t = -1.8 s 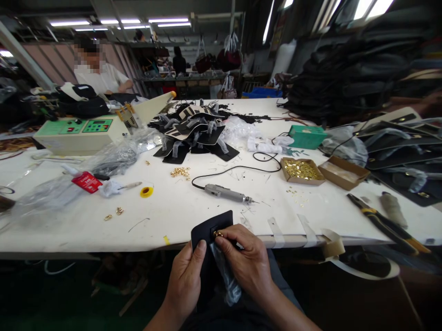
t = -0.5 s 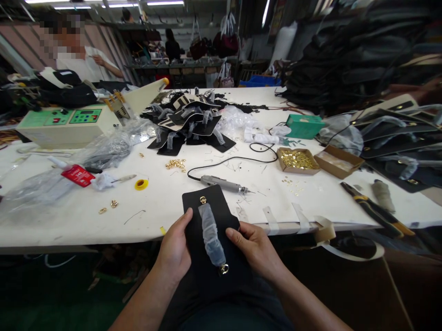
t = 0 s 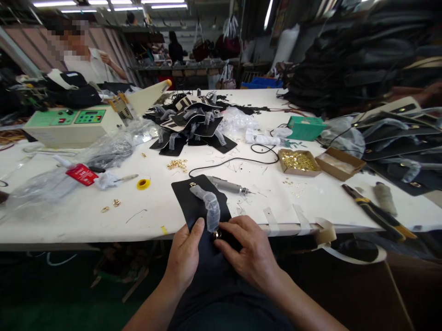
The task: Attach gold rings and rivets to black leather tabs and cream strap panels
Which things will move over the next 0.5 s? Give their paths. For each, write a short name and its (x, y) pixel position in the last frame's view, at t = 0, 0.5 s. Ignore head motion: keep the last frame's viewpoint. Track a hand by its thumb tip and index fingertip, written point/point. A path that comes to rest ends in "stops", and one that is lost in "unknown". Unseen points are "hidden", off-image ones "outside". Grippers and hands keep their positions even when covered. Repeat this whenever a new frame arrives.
right hand: (220, 239)/(218, 227) (217, 245)/(209, 236)

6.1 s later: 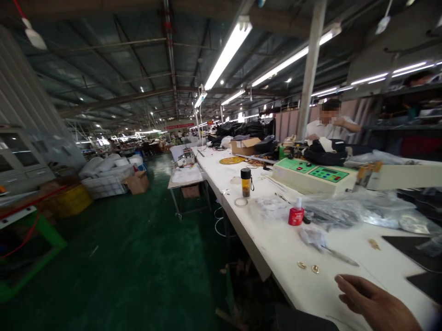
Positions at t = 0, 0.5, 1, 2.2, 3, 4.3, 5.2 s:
left hand: (246, 288)/(246, 284) outside unknown

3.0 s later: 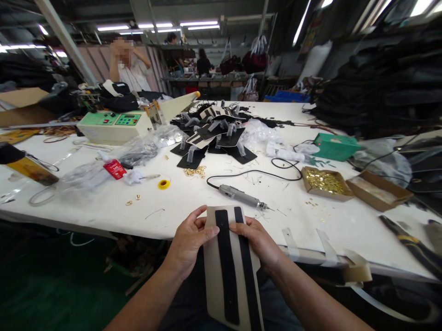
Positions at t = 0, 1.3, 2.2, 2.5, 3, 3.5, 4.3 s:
black and cream striped panel with wrapped handle: (231, 267) (217, 250) (229, 242) (220, 241) stops
left hand: (220, 226)/(210, 207) (226, 217)/(224, 215) (223, 221)/(223, 217) (222, 219)/(225, 205) (225, 222)/(225, 217) (224, 221)/(225, 217) (221, 220)/(224, 215)
right hand: (229, 224)/(225, 227) (230, 213)/(229, 210) (234, 217)/(231, 214) (233, 217)/(230, 213) (263, 216)/(261, 211) (324, 221)/(321, 222) (321, 216)/(321, 220)

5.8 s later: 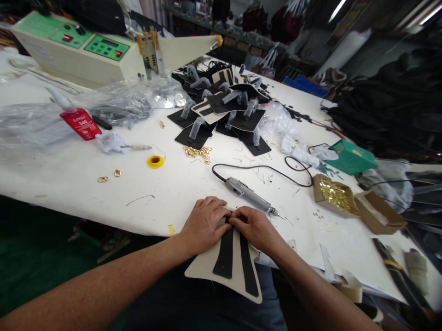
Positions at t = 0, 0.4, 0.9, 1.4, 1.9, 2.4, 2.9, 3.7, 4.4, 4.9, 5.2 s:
black and cream striped panel with wrapped handle: (227, 252) (229, 252) (227, 253) (226, 255) (225, 258) (225, 260) (224, 260) (238, 257) (223, 275) (223, 297) (252, 302)
grey corded electric screwdriver: (249, 195) (249, 195) (249, 195) (282, 180) (275, 193) (272, 196) (267, 189) (260, 180) (262, 206) stops
small round gold rivet: hidden (232, 216) (230, 222) (230, 222) (230, 222) (230, 222) hidden hidden hidden (180, 305) (214, 315)
left hand: (230, 224)/(231, 216) (230, 225)/(231, 217) (229, 225)/(232, 218) (229, 225)/(231, 217) (229, 225)/(231, 217) (230, 225)/(232, 217) (230, 223)/(231, 218) (230, 227)/(232, 209) (185, 252)/(165, 229) (164, 304)/(141, 266) (181, 328)/(149, 287)
right hand: (232, 219)/(233, 223) (232, 220)/(235, 223) (249, 204)/(250, 196) (283, 187)/(270, 184) (244, 198)/(248, 209) (239, 201)/(243, 209) unknown

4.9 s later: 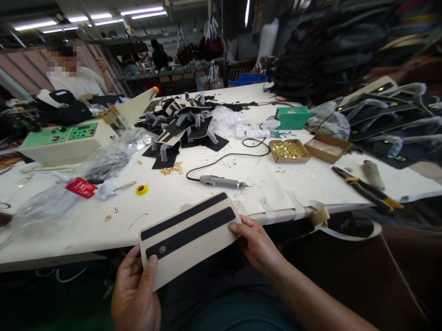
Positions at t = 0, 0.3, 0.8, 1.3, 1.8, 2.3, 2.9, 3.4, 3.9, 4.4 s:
black and cream striped panel with wrapped handle: (190, 238) (197, 226) (183, 275) (182, 268) (186, 262) (182, 239) (187, 240) (191, 243) (195, 244) (177, 238)
small round gold rivet: (162, 249) (176, 241) hidden hidden hidden hidden hidden hidden hidden hidden
left hand: (152, 252)/(138, 244) (162, 256)/(139, 243) (171, 263)/(183, 253) (175, 263)/(188, 264) (173, 256)/(188, 256) (171, 246)/(184, 249) (175, 246)/(188, 240) (177, 243)/(190, 238) (177, 245)/(192, 234) (168, 238)/(180, 228)
right hand: (230, 224)/(223, 222) (223, 226)/(221, 235) (214, 267)/(195, 261) (219, 271)/(202, 259) (215, 257)/(204, 239) (196, 251)/(192, 221) (198, 249)/(195, 221) (201, 247)/(196, 221) (205, 229)/(198, 215) (217, 181)/(218, 180)

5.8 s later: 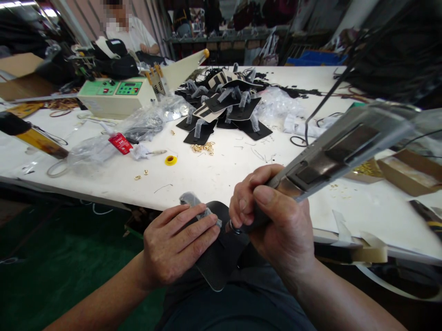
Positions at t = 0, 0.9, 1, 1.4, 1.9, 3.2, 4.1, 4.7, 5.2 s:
black and cream striped panel with wrapped handle: (215, 244) (221, 248) (222, 248) (222, 249) (226, 247) (217, 259) (218, 262) (225, 259) (227, 256)
grey corded electric screwdriver: (311, 167) (308, 165) (308, 167) (312, 167) (297, 164) (339, 211) (328, 241) (351, 216) (352, 230)
left hand: (206, 237)/(220, 231) (210, 242)/(222, 234) (210, 243)/(223, 235) (209, 246)/(224, 235) (214, 247)/(227, 237) (223, 212)/(221, 221) (224, 214)/(227, 227) (229, 212)/(232, 224) (229, 211)/(229, 221)
right hand: (251, 185)/(256, 185) (257, 178)/(260, 186) (254, 185)/(257, 189) (264, 177)/(266, 190) (266, 170)/(264, 185) (280, 221)/(272, 193) (236, 240)/(244, 212) (290, 213)/(279, 193) (289, 233)/(275, 197)

